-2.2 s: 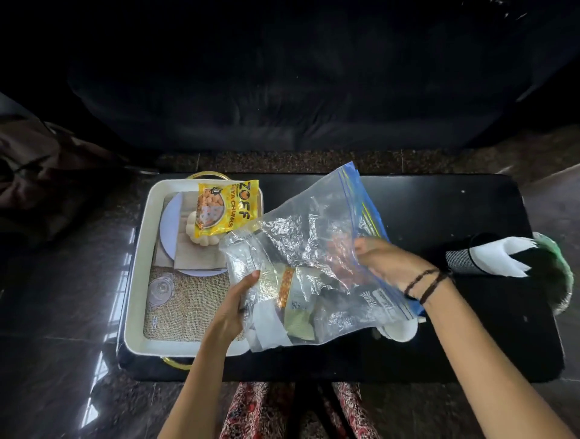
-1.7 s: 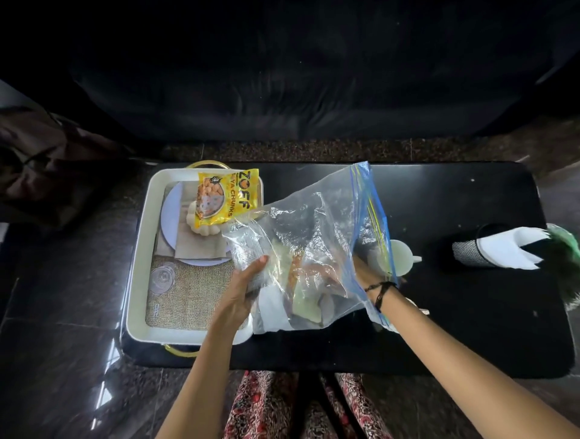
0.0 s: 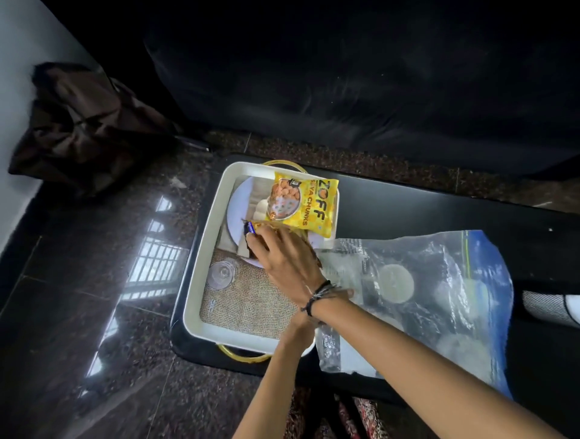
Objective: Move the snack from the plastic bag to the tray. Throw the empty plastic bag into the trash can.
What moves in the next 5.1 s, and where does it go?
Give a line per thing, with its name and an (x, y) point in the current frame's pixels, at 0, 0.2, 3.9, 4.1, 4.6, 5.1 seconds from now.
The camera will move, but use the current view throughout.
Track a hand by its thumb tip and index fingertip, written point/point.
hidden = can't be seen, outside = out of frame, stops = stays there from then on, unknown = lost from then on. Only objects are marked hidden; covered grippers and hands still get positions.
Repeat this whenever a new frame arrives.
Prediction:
clear zip bag with blue seal: (412, 303) (414, 308) hidden hidden (348, 265) (374, 280)
brown Mixture snack packet: (272, 234) (285, 246) (276, 258) stops
left hand: (330, 321)/(331, 313) (314, 308)/(317, 292) unknown
right hand: (276, 235)/(257, 240) (259, 260)/(251, 264) (282, 321)/(264, 308) (280, 315)/(260, 293) (336, 283)/(379, 227) (391, 283)/(411, 229)

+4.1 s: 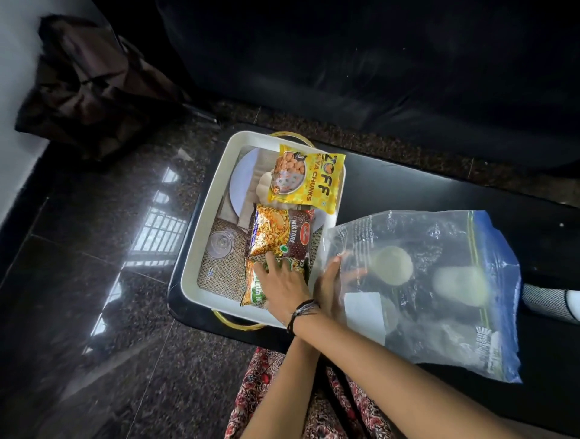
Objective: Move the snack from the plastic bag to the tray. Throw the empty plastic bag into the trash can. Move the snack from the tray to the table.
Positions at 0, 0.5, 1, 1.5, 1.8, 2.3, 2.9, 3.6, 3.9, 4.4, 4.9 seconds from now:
clear zip bag with blue seal: hidden (350, 241) (375, 258) (437, 287) (478, 293) (523, 351) outside outside outside outside outside
right hand: (277, 288)/(258, 265) (336, 258)/(385, 205) (392, 261)/(418, 207) (484, 301)/(526, 258) (534, 355)/outside (551, 323)/(558, 309) outside outside outside outside outside

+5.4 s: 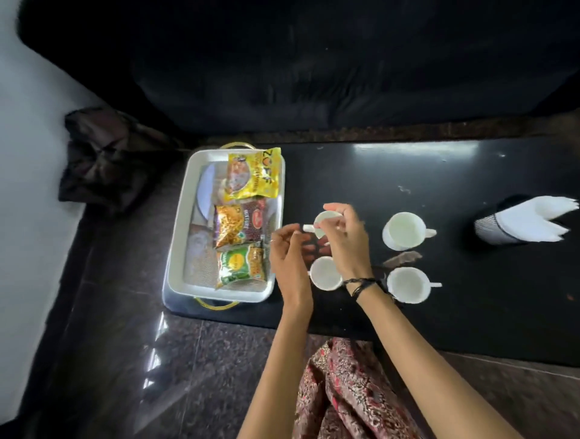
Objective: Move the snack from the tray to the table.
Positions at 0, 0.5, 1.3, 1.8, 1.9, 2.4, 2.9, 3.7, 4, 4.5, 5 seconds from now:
brown Mixture snack packet: (240, 223) (240, 223) (240, 223) (240, 223) (240, 223) (240, 223) (240, 223) (232, 211) (241, 200) (317, 172) (361, 170)
green snack packet: (240, 264) (240, 260) (244, 229) (314, 171) (317, 171) (315, 181) (311, 177) stops
left hand: (297, 234)/(300, 228) (234, 255)/(227, 243) (242, 219)/(245, 224) (305, 170)/(307, 174) (308, 170)/(311, 173) (303, 181)/(298, 173) (247, 208)/(245, 205) (227, 209)/(230, 208) (241, 202)/(244, 200) (271, 167)/(286, 171) (348, 163)/(339, 161)
right hand: (320, 221)/(322, 208) (252, 257)/(259, 259) (247, 226)/(256, 215) (317, 165)/(331, 155) (320, 167)/(335, 158) (324, 180)/(329, 177) (258, 186)/(254, 185) (243, 194)/(254, 181) (255, 198)/(268, 198) (336, 167)/(337, 158) (365, 170)/(380, 155)

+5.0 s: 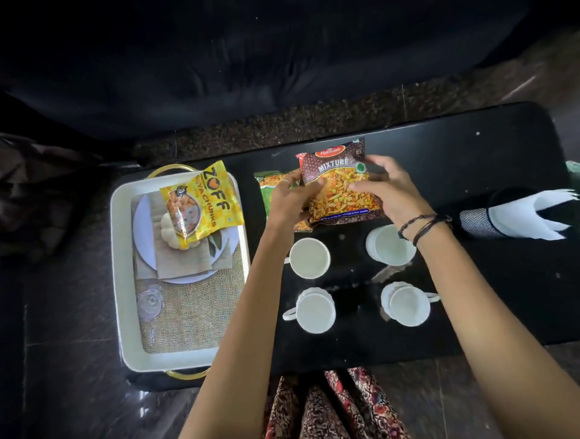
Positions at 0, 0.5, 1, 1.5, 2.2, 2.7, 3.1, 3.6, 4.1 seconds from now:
yellow Zoff soya chunks packet: (202, 204) (202, 204) (202, 204) (210, 200) (213, 218) (289, 196) (417, 169) (400, 175) (400, 173)
left hand: (323, 181)/(310, 175) (334, 197)/(310, 184) (295, 217)/(302, 198) (184, 204)/(185, 184) (198, 224)/(196, 221) (273, 216)/(269, 201) (404, 191)/(392, 183) (386, 194)/(375, 176) (385, 203)/(393, 166)
right hand: (345, 188)/(358, 162) (349, 198)/(358, 174) (305, 198)/(298, 189) (213, 230)/(228, 228) (218, 224)/(232, 220) (297, 212)/(306, 199) (433, 174)/(450, 165) (429, 184)/(443, 159) (407, 200)/(413, 170)

